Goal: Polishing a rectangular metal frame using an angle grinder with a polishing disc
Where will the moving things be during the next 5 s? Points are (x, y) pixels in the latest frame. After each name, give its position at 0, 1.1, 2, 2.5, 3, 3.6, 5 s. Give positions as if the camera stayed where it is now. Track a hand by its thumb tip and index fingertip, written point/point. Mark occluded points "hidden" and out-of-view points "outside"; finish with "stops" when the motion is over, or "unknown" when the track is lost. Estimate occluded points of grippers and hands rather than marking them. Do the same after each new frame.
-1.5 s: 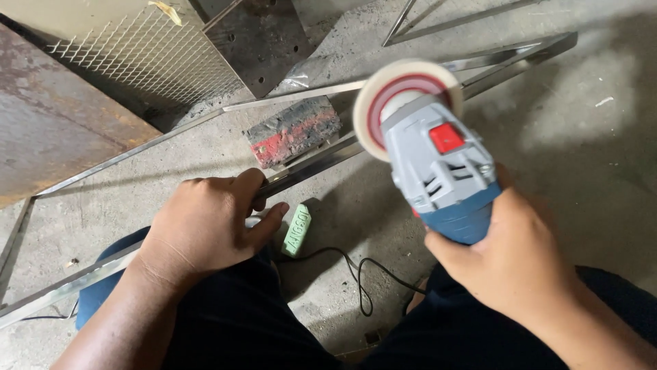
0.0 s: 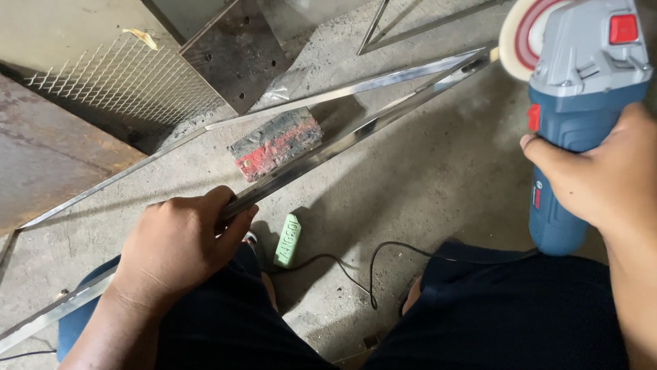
blue and grey angle grinder: (575, 113) (588, 113) (558, 122) (550, 123) (547, 123) (547, 123) (390, 178)
left hand: (248, 213)/(220, 222) (247, 213)/(215, 224) (242, 212)/(213, 223) (242, 212)/(215, 221) (246, 211)/(218, 222) (247, 211)/(220, 221) (254, 213)/(228, 210)
right hand: (529, 132)/(571, 116) (535, 127)/(564, 120) (512, 150)/(556, 140) (508, 152)/(542, 133) (504, 153)/(540, 144) (500, 155)/(536, 143) (390, 234)/(410, 190)

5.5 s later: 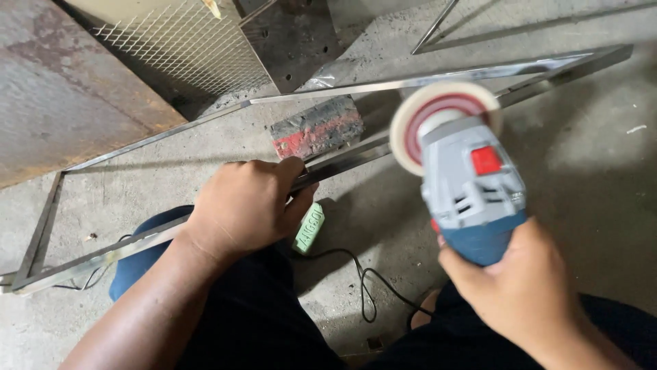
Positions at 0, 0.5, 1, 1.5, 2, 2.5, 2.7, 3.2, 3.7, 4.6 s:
blue and grey angle grinder: (472, 190) (499, 186) (496, 185) (448, 181) (481, 177) (540, 171) (598, 156) (549, 170) (522, 177) (600, 174)
shiny rectangular metal frame: (334, 164) (333, 164) (330, 160) (329, 162) (329, 163) (324, 166) (322, 163) (322, 164) (321, 165) (315, 160)
left hand: (311, 192)/(283, 185) (310, 190)/(283, 183) (308, 186)/(282, 179) (307, 188)/(282, 181) (306, 189)/(280, 184) (303, 192)/(279, 184) (303, 190)/(278, 183) (293, 192)/(272, 189) (293, 193)/(273, 186) (289, 189)/(268, 191)
right hand: (444, 247)/(480, 225) (459, 237)/(496, 219) (458, 238)/(499, 221) (428, 242)/(459, 202) (441, 232)/(472, 208) (492, 210)/(532, 199) (541, 181)/(577, 171) (512, 206)/(551, 196) (488, 216)/(527, 194) (548, 203)/(597, 194)

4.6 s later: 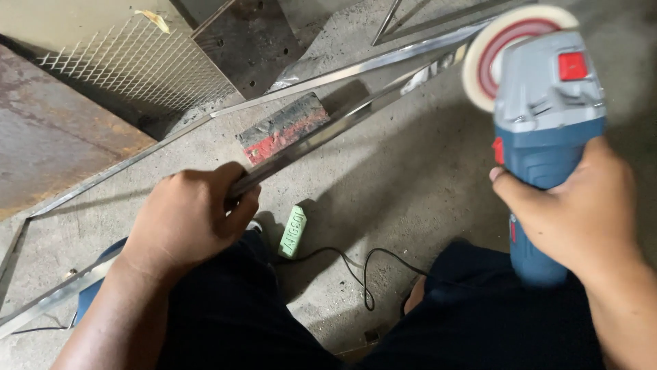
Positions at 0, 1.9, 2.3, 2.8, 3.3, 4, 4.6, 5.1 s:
blue and grey angle grinder: (544, 139) hidden (500, 163) (458, 168) stops
green polishing compound bar: (293, 231) (313, 212) (369, 180) (391, 173) (395, 173) stops
left hand: (248, 196)/(227, 200) (323, 219)/(310, 210) (376, 193)/(366, 169) (399, 185)/(393, 161) stops

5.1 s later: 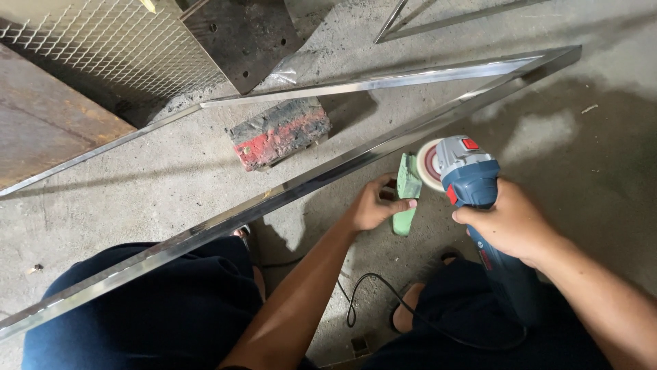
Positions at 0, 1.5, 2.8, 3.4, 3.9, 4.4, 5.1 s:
blue and grey angle grinder: (474, 197) (638, 172) outside outside outside (650, 144) (647, 140)
green polishing compound bar: (407, 193) (320, 220) (317, 236) stops
left hand: (414, 204)/(403, 175) (320, 237)/(308, 218) (242, 251)/(201, 228) (179, 221)/(176, 277) (177, 224)/(165, 277) (215, 239)/(165, 286) (215, 238)/(164, 287)
right hand: (457, 215)/(470, 216) (633, 154)/(601, 146) (623, 174)/outside (603, 166)/(652, 150) (601, 163)/(650, 143) (591, 168)/(637, 152) (589, 164)/(629, 159)

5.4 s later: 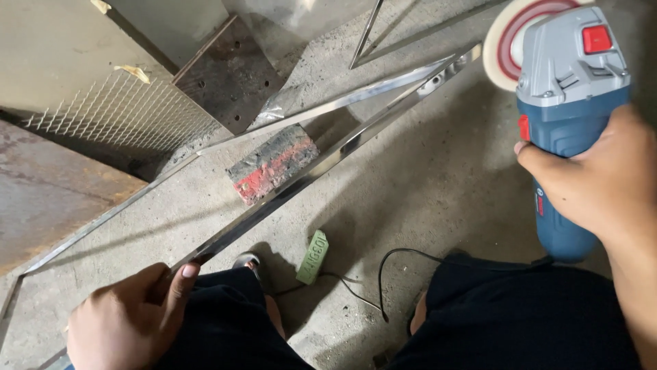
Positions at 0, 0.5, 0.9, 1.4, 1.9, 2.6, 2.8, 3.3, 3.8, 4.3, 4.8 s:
blue and grey angle grinder: (567, 118) (594, 113) (567, 114) (559, 120) (557, 123) (539, 135) (545, 127) (540, 129) (517, 142) (517, 132) (539, 158)
shiny rectangular metal frame: (267, 207) (272, 202) (275, 202) (283, 199) (282, 199) (279, 201) (281, 204) (279, 204) (276, 202) (275, 204) (257, 215)
left hand: (191, 266)/(156, 313) (191, 265)/(187, 268) (183, 264)/(179, 288) (190, 264)/(182, 300) (195, 265)/(176, 300) (196, 268)/(171, 304) (196, 269)/(170, 306) (200, 268)/(172, 307) (197, 267)/(171, 301) (195, 266)/(178, 291) (200, 262)/(182, 285)
right hand: (524, 143)/(562, 136) (536, 139)/(552, 129) (524, 149)/(540, 134) (522, 155)/(552, 141) (523, 162)/(547, 144) (512, 172)/(537, 150) (510, 168)/(542, 151) (508, 171)/(548, 125) (495, 182)/(522, 142) (489, 177)/(542, 117) (500, 185)/(510, 180)

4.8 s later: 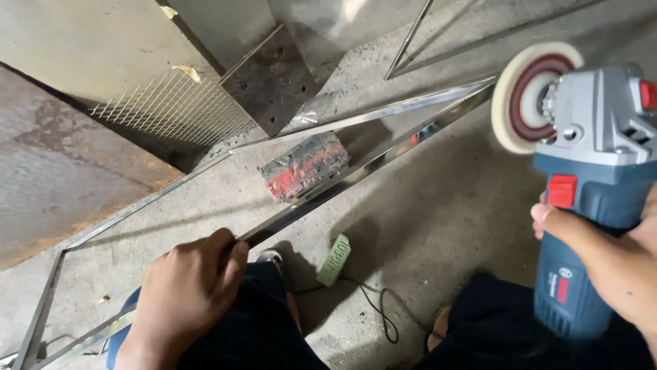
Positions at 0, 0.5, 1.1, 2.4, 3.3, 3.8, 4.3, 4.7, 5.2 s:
blue and grey angle grinder: (585, 180) (598, 157) (576, 157) (559, 159) (569, 152) (555, 161) (518, 160) (513, 161) (503, 161)
shiny rectangular metal frame: (293, 212) (313, 209) (310, 208) stops
left hand: (242, 250)/(224, 269) (251, 264)/(214, 280) (235, 266)/(211, 278) (234, 264)/(210, 278) (234, 263)/(212, 278) (237, 264)/(213, 279) (237, 261)/(215, 280) stops
right hand: (542, 203)/(552, 200) (545, 187)/(616, 152) (535, 196)/(604, 167) (523, 198)/(590, 168) (526, 192)/(596, 165) (517, 204)/(583, 169) (499, 211)/(557, 174) (497, 213)/(553, 175) (491, 217)/(546, 176)

